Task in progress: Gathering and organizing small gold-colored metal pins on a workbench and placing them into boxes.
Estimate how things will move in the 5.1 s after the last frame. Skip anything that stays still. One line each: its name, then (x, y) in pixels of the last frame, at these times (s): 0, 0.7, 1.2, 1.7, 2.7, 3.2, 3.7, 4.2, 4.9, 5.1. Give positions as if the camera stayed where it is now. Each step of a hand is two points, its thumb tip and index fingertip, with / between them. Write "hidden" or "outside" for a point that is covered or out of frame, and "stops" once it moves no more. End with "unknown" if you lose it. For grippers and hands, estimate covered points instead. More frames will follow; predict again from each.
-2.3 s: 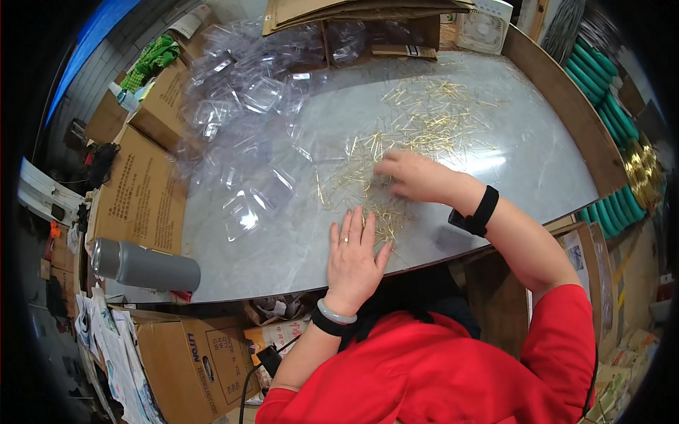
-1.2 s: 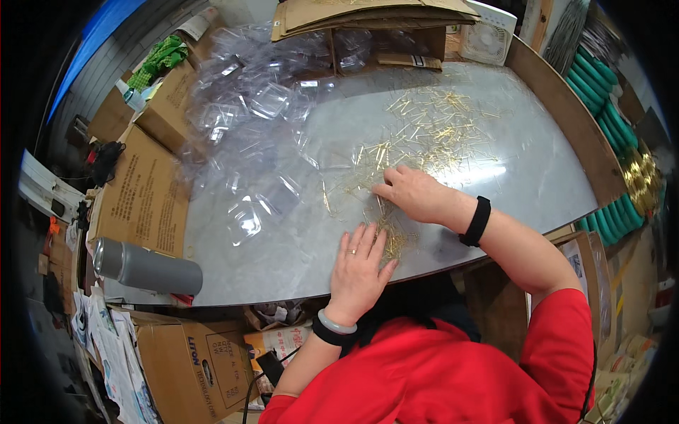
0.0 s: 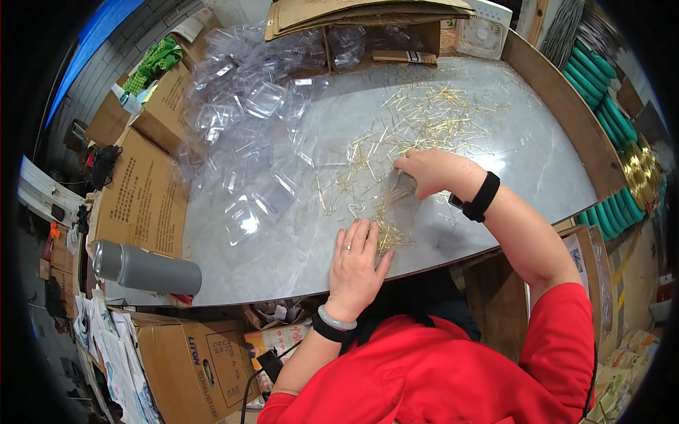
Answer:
bunch of gold pins: (388, 233) (387, 235) (383, 238) (384, 239) (392, 247) stops
left hand: (389, 254)/(374, 226) (387, 258)/(375, 227) (392, 268)/(363, 225) (386, 261)/(366, 223) (386, 263)/(382, 231) (393, 266)/(378, 231) (393, 266)/(383, 231) (394, 264)/(380, 237) (394, 265)/(387, 240) (395, 266)/(389, 241)
right hand: (416, 188)/(398, 170) (404, 175)/(400, 156) (402, 252)/(400, 221) (405, 246)/(405, 217) (406, 240)/(390, 222) (404, 220)/(395, 196) (409, 240)/(397, 227) (407, 203)/(402, 197) (457, 241)/(444, 223) (431, 233)/(428, 205)

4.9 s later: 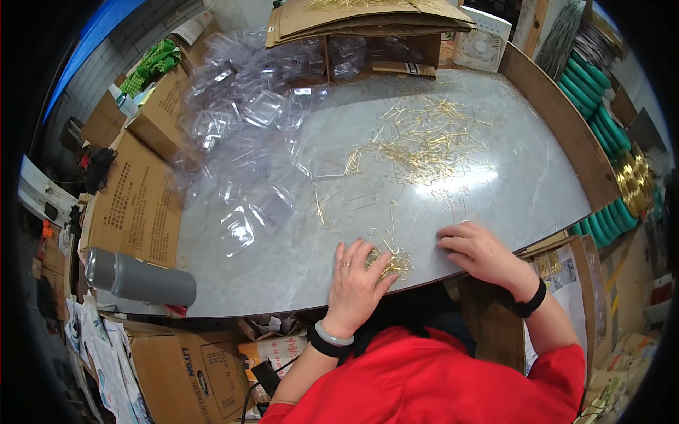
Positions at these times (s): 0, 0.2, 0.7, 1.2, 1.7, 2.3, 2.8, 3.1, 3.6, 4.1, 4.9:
bunch of gold pins: (393, 262) (394, 264) (390, 267) (386, 267) (385, 256) (364, 265) (374, 258) (375, 263) (385, 260) (384, 262) (377, 258)
left hand: (393, 278)/(386, 254) (394, 279)/(389, 254) (391, 280)/(383, 247) (391, 282)/(375, 238) (385, 269)/(375, 237) (349, 282)/(337, 253) (364, 277)/(355, 241) (373, 279)/(367, 236) (384, 277)/(375, 237) (385, 286)/(371, 239) (390, 277)/(362, 239)
right hand: (456, 255)/(443, 237) (430, 246)/(428, 219) (396, 246)/(384, 223) (393, 284)/(389, 234) (398, 264)/(388, 232) (377, 287)/(361, 247) (383, 268)/(373, 238) (390, 279)/(372, 248) (394, 275)/(386, 232) (397, 273)/(389, 228) (411, 265)/(410, 234)

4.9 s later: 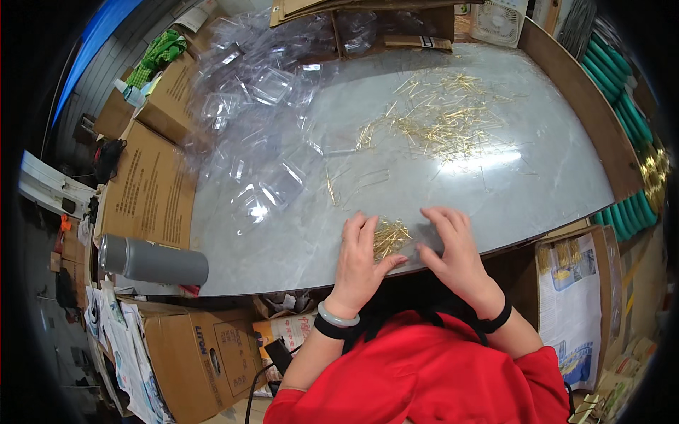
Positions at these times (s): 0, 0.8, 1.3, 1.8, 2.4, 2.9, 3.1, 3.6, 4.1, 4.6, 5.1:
bunch of gold pins: (389, 237) (393, 243) (395, 240) (379, 240) (371, 240) (374, 246) (377, 241) (376, 239) (378, 238) (380, 237) (377, 277)
small clear plastic box: (251, 207) (251, 207) (251, 207) (251, 207) (251, 207) (251, 207) (251, 207) (246, 213) (252, 261) (372, 294) (383, 291)
left hand: (402, 258)/(373, 217) (397, 254)/(388, 219) (395, 253)/(387, 218) (388, 253)/(367, 206) (376, 259)/(352, 208) (369, 262)/(357, 229) (371, 261)/(359, 228) (227, 216)/(216, 207) (247, 246)/(248, 250) (360, 296)/(346, 300) (370, 281)/(388, 274)
right hand: (424, 245)/(423, 212) (406, 226)/(400, 221) (430, 240)/(426, 208) (390, 248)/(380, 220) (398, 246)/(383, 226) (394, 254)/(379, 228) (396, 253)/(384, 225) (395, 248)/(382, 225) (403, 248)/(388, 228) (407, 245)/(387, 226) (401, 276)/(381, 264)

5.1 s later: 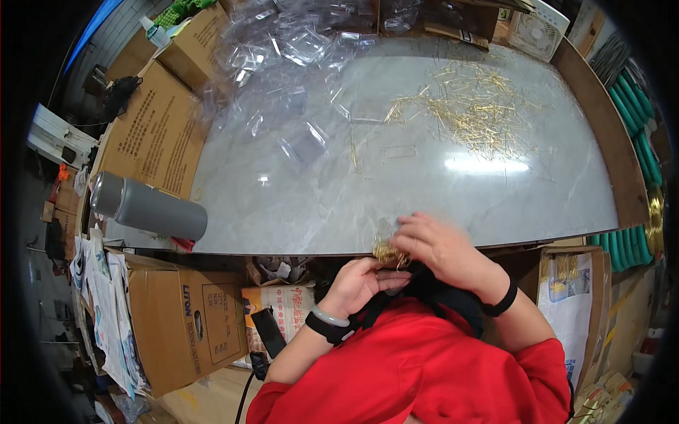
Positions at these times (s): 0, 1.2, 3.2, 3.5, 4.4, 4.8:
bunch of gold pins: (389, 253) (423, 223) (421, 228) (425, 228) (411, 230) (415, 223)
small clear plastic box: (390, 269) (428, 221) (426, 226) (430, 227) (417, 226) (417, 221)
left hand: (378, 258)/(397, 254) (419, 241)/(413, 203) (421, 245)/(416, 209) (421, 245)/(420, 210) (419, 245)/(412, 213) (420, 244)/(400, 198)
right hand: (413, 256)/(396, 240) (436, 242)/(443, 193) (432, 245)/(441, 208) (442, 226)/(449, 197) (428, 230)/(431, 207) (431, 221)/(428, 200)

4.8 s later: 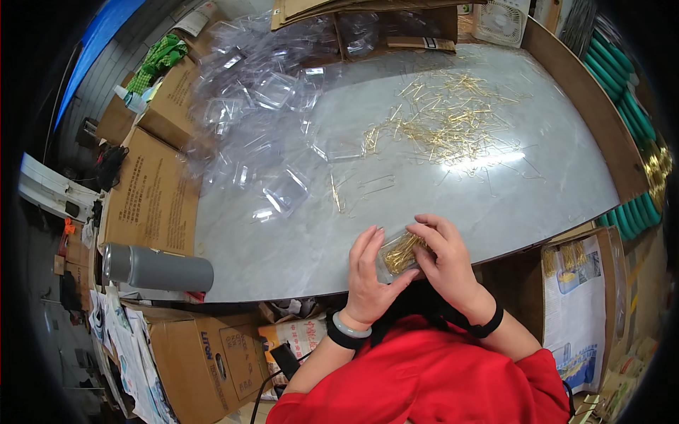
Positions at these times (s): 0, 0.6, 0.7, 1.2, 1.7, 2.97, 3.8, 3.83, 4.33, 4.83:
bunch of gold pins: (402, 252) (404, 254) (403, 253) (416, 257) (416, 247) (407, 241) (413, 245) (414, 245) (423, 247) (355, 250)
small clear plastic box: (401, 253) (401, 258) (402, 257) (416, 259) (415, 252) (407, 243) (412, 248) (412, 248) (422, 250) (354, 251)
left hand: (412, 271)/(381, 233) (410, 275)/(386, 228) (410, 276)/(387, 226) (417, 275)/(405, 234) (417, 275)/(404, 230) (410, 263)/(391, 225) (414, 275)/(380, 228) (415, 275)/(381, 228) (428, 269)/(412, 225) (363, 267)/(352, 235)
right hand: (418, 247)/(412, 228) (400, 256)/(403, 235) (399, 254)/(404, 230) (424, 263)/(423, 240) (410, 272)/(414, 238) (413, 261)/(416, 218) (401, 252)/(416, 210) (401, 252)/(415, 212) (431, 210)/(426, 178) (394, 153)/(380, 143)

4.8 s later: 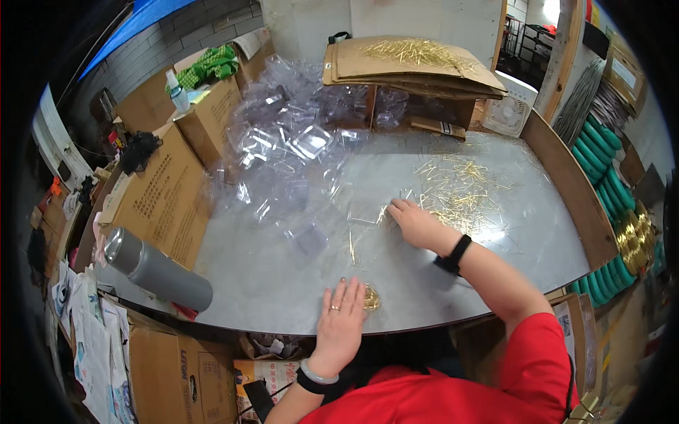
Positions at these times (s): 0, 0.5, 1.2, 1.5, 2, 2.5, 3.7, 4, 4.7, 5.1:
bunch of gold pins: (368, 298) (358, 293) (348, 284) stops
small clear plastic box: (368, 299) (358, 294) (348, 285) stops
loose cluster of gold pins: hidden (366, 249) (422, 277) (417, 275) (410, 277) (395, 275) (398, 268) (398, 265) (405, 271) (406, 277)
left hand: (363, 316)/(360, 286) (357, 310)/(347, 281) (387, 324)/(385, 294) (405, 315)/(388, 281) (406, 311)/(388, 278) (395, 314)/(394, 279) (406, 309)/(391, 275) (412, 308)/(394, 274) (415, 311)/(391, 272) (393, 306)/(385, 271)
right hand: (403, 221)/(392, 210) (360, 243)/(349, 227) (414, 293)/(418, 263) (409, 287)/(412, 261) (425, 283)/(421, 265) (409, 278)/(399, 265) (427, 260)/(417, 247) (424, 269)/(412, 254) (431, 288)/(436, 272) (404, 307)/(423, 277)

